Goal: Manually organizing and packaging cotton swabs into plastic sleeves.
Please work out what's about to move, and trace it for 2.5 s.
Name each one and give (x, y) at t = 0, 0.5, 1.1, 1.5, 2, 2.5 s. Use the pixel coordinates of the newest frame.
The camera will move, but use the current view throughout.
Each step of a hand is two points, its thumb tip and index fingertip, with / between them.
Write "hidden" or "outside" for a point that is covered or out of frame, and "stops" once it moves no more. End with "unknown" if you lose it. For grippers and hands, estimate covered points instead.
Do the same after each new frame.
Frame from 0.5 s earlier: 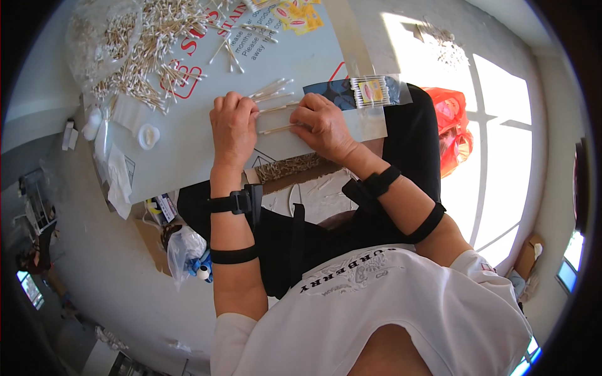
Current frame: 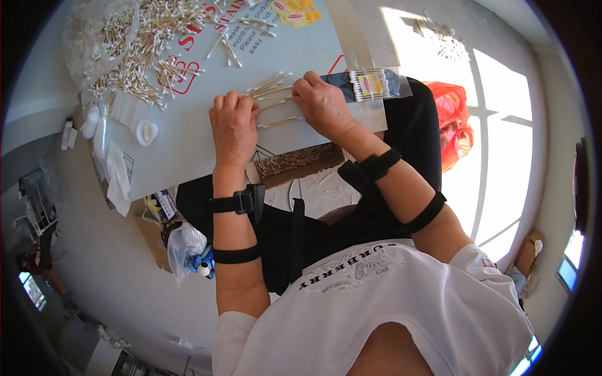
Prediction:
small bunch of cotton swabs: (272, 94) (271, 92) (266, 96) (263, 97) (281, 101) (278, 106)
left hand: (254, 111)/(254, 108) (262, 114)/(262, 111) (248, 108)/(247, 91) (244, 106)/(245, 89) (260, 98)/(265, 92) (260, 97)/(250, 80)
right hand: (298, 97)/(299, 94) (296, 96)/(297, 95) (275, 87)/(276, 86) (275, 89)/(277, 89) (293, 88)/(287, 79) (291, 91)/(287, 72)

